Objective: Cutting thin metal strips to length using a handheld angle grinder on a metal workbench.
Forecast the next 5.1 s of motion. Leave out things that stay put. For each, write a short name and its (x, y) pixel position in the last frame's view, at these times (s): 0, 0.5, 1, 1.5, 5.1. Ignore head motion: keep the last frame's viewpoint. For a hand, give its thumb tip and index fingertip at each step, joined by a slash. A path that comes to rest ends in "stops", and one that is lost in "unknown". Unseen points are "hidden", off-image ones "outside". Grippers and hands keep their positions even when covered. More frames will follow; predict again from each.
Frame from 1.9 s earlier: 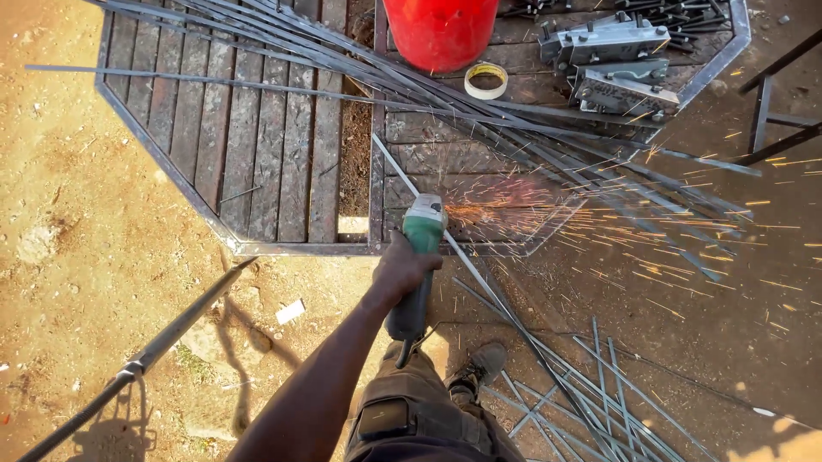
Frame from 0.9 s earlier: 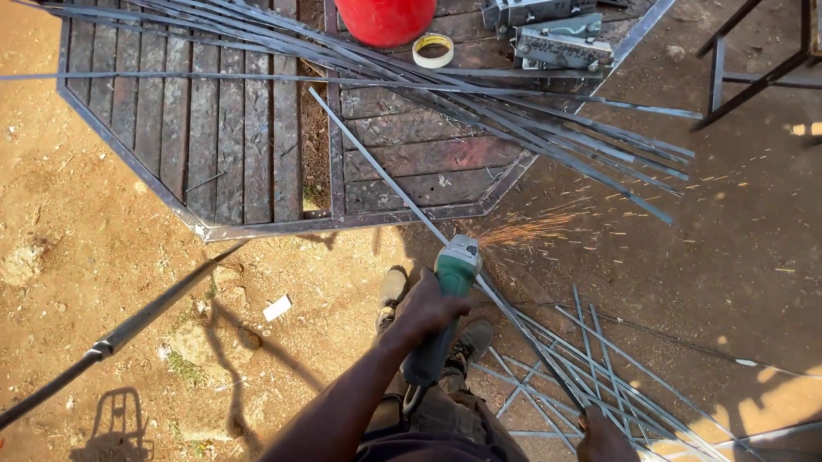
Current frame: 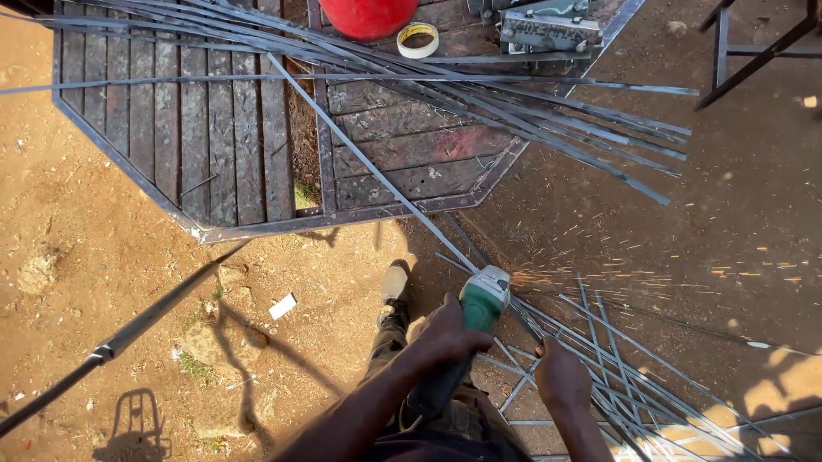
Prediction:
green angle grinder: (462, 336) (394, 321) (293, 277) (255, 263) (307, 170)
long thin metal strip: (460, 257) (475, 251) (459, 203) (429, 173) hidden
left hand: (492, 344)/(455, 300) (414, 321)/(394, 281) (313, 265)/(296, 264) (273, 249)/(260, 252) (323, 154)/(293, 153)
right hand: (542, 352)/(542, 359) (553, 321)/(546, 331) (541, 249)/(542, 257) (451, 176)/(446, 185) unknown

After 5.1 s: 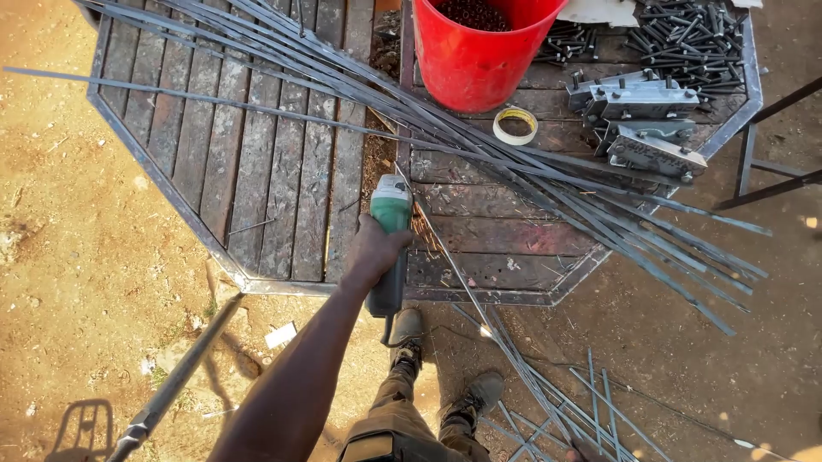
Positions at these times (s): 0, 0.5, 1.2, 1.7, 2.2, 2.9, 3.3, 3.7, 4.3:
green angle grinder: (388, 244) (391, 234) (416, 256) (425, 284) (456, 334) (496, 414) (514, 456) (496, 445) (401, 395)
long thin metal strip: hidden hidden (500, 346) (507, 355) (528, 376) (543, 384) (555, 383) (583, 408) hidden
left hand: (413, 235)/(372, 220) (418, 225)/(376, 211) (443, 250)/(411, 236) (451, 278)/(420, 261) (485, 331)/(454, 309) (526, 418)/(492, 386) outside/(509, 423) (525, 454)/(488, 361) (428, 380)/(399, 371)

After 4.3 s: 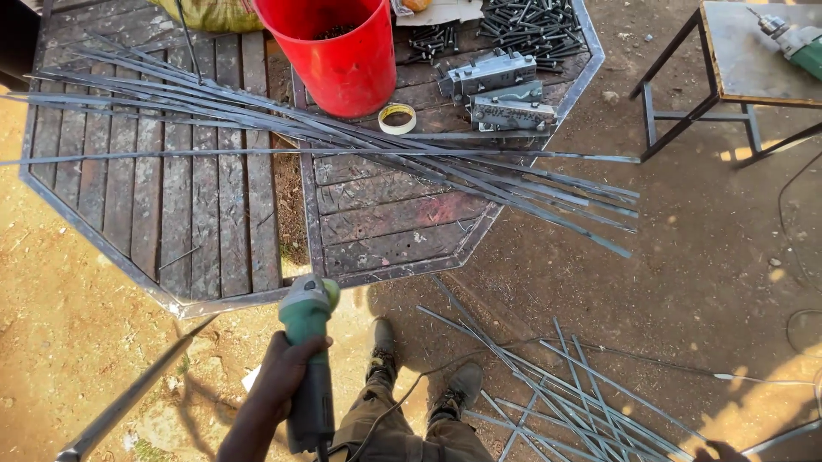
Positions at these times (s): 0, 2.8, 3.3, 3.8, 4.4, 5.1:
green angle grinder: (308, 359) (259, 338) (250, 332) (222, 321) (219, 308) (215, 310)
left hand: (330, 340)/(308, 341) (278, 321)/(263, 316) (276, 310)/(253, 318) (241, 303)/(223, 302) (238, 298)/(219, 299) (233, 303)/(218, 304)

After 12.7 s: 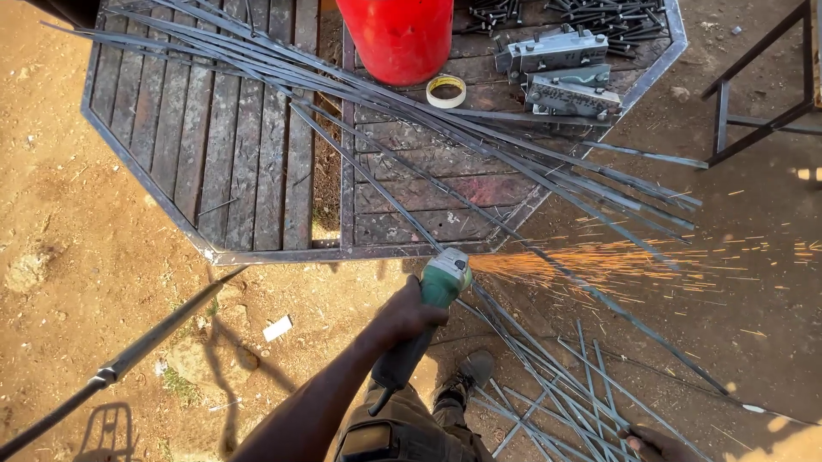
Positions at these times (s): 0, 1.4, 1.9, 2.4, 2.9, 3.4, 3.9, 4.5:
green angle grinder: (421, 316) (393, 285) (428, 329) (444, 364) (437, 348) (410, 312) (432, 371) (340, 315)
long thin metal strip: (473, 282) (460, 271) (451, 259) (458, 269) (453, 269) (463, 275) (464, 259) (449, 255)
left hand: (446, 320)/(426, 294) (415, 284)/(396, 264) (451, 335)/(430, 293) (474, 375)/(453, 336) (463, 357)/(441, 326) (433, 315)/(411, 284) (455, 383)/(437, 347) (358, 313)/(338, 299)
right hand: (633, 440)/(617, 436) (580, 397)/(571, 399) (568, 379)/(554, 383) (558, 373)/(547, 378) (543, 363)/(531, 364) (543, 356)/(531, 358) (542, 336)/(535, 336) (500, 321)/(498, 317)

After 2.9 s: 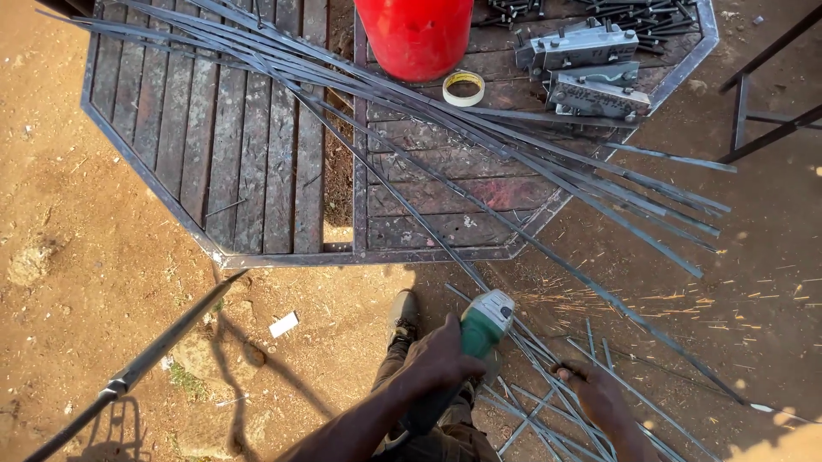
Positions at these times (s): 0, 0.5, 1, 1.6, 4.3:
green angle grinder: (460, 359) (430, 320) (454, 382) (361, 326) (404, 275)
left hand: (488, 370)/(463, 335) (455, 324)/(430, 290) (479, 396)/(458, 356) (380, 324)/(357, 308) (429, 272)/(404, 255)
right hand: (564, 370)/(550, 371) (563, 363)/(550, 364) (563, 344)/(555, 342) (520, 328)/(517, 322) (585, 402)/(588, 415)

